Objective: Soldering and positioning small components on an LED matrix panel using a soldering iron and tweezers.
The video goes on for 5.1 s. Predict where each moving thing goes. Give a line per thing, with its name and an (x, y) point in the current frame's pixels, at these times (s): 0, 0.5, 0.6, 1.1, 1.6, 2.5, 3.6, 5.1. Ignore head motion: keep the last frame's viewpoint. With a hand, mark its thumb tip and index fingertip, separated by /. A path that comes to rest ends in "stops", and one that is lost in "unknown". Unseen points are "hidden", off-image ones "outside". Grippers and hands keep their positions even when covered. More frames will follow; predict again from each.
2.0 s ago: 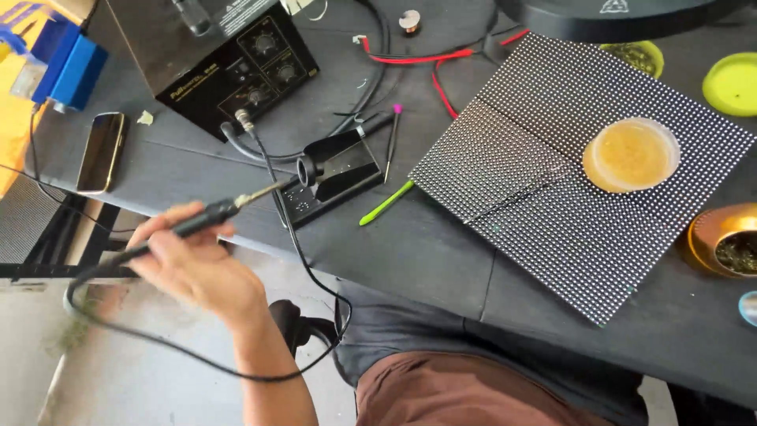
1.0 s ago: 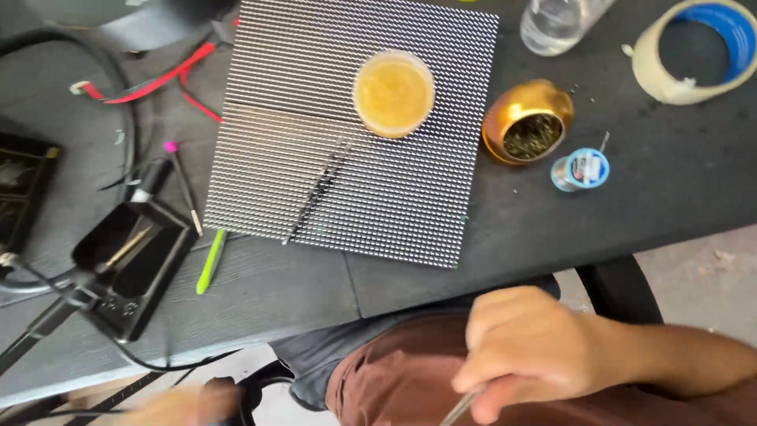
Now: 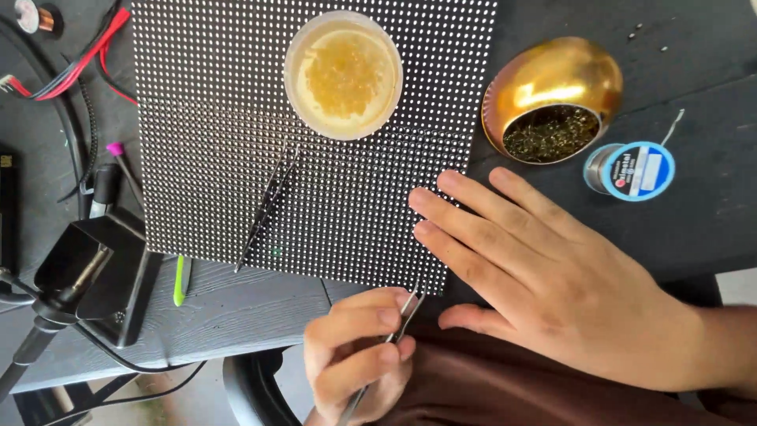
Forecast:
silver metal tweezers: (382, 353) (424, 323) (432, 321) (439, 316) (440, 315) (445, 314) stops
left hand: (404, 346)/(389, 353) (428, 357)/(411, 364) (439, 359)/(422, 363) (445, 353)/(437, 355) (449, 352)/(438, 353) (453, 345)/(444, 354) (456, 346)/(448, 352) (456, 346)/(456, 351)
right hand: (429, 316)/(416, 223) (465, 305)/(420, 216) (468, 303)/(424, 218) (468, 301)/(427, 216) (471, 292)/(430, 218) (474, 292)/(433, 218) (474, 293)/(435, 220) (473, 283)/(438, 216)

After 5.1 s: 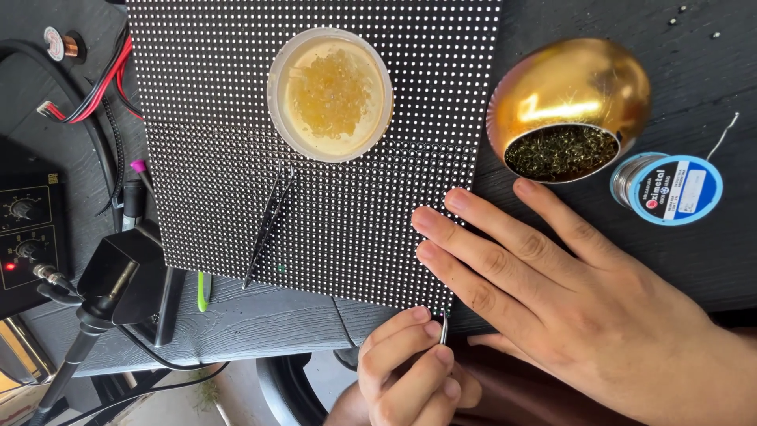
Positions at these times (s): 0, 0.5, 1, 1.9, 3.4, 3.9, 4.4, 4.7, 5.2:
left hand: (449, 376)/(449, 380) (445, 383)/(445, 381) (442, 380)/(442, 383) (450, 389)/(440, 386) (466, 354)/(457, 366) (468, 355)/(456, 366) (466, 357)/(457, 365) (467, 355)/(458, 364) (465, 357)/(454, 369)
right hand: (463, 312)/(420, 240) (466, 316)/(417, 241) (464, 320)/(417, 242) (463, 321)/(417, 242) (512, 293)/(442, 240) stops

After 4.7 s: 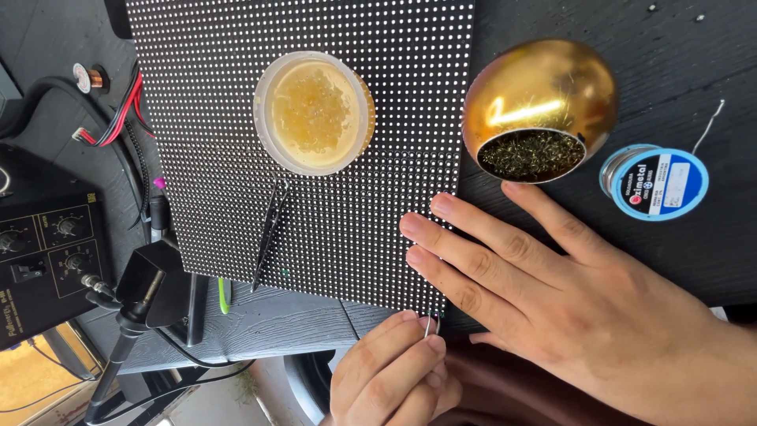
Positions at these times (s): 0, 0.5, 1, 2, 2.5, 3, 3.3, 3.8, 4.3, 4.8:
left hand: (441, 359)/(436, 367) (439, 361)/(433, 373) (435, 360)/(427, 380) (432, 357)/(426, 380) (428, 357)/(425, 380) (427, 358)/(423, 379) stops
right hand: (483, 294)/(412, 246) (483, 297)/(411, 247) (483, 298)/(409, 248) (485, 298)/(409, 251) (483, 303)/(409, 251) (481, 299)/(407, 251) (477, 299)/(406, 252) (477, 299)/(405, 252) (470, 312)/(404, 251) (469, 312)/(404, 252)

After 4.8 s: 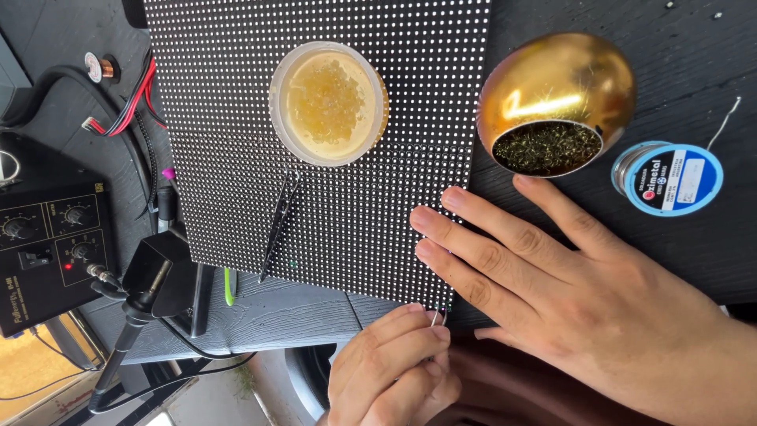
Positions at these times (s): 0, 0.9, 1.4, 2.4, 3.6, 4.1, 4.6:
silver metal tweezers: (436, 323) (435, 325) (433, 326) (435, 327) (433, 328) (409, 369) (411, 368)
left hand: (443, 345)/(433, 366) (443, 353)/(431, 370) (440, 351)/(429, 370) (448, 355)/(437, 368) (447, 353)/(433, 371) (431, 354)/(409, 381) (429, 351)/(415, 382)
right hand: (484, 299)/(420, 238) (482, 297)/(419, 240) (482, 303)/(417, 242) (484, 295)/(419, 240) (480, 295)/(416, 242) (472, 327)/(415, 241) (469, 328)/(413, 242)

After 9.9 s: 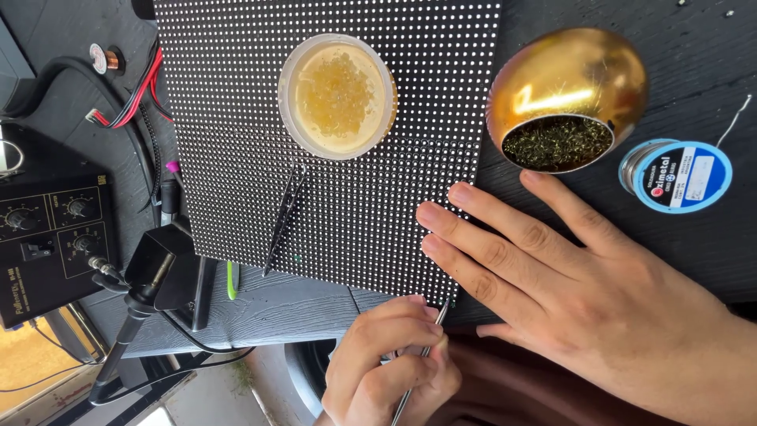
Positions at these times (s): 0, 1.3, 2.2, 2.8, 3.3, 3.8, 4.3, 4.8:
left hand: (444, 337)/(425, 364) (446, 341)/(426, 368) (441, 340)/(425, 363) (439, 344)/(425, 369) (446, 340)/(423, 363) (443, 343)/(423, 366) (446, 341)/(424, 368) (445, 356)/(427, 380)

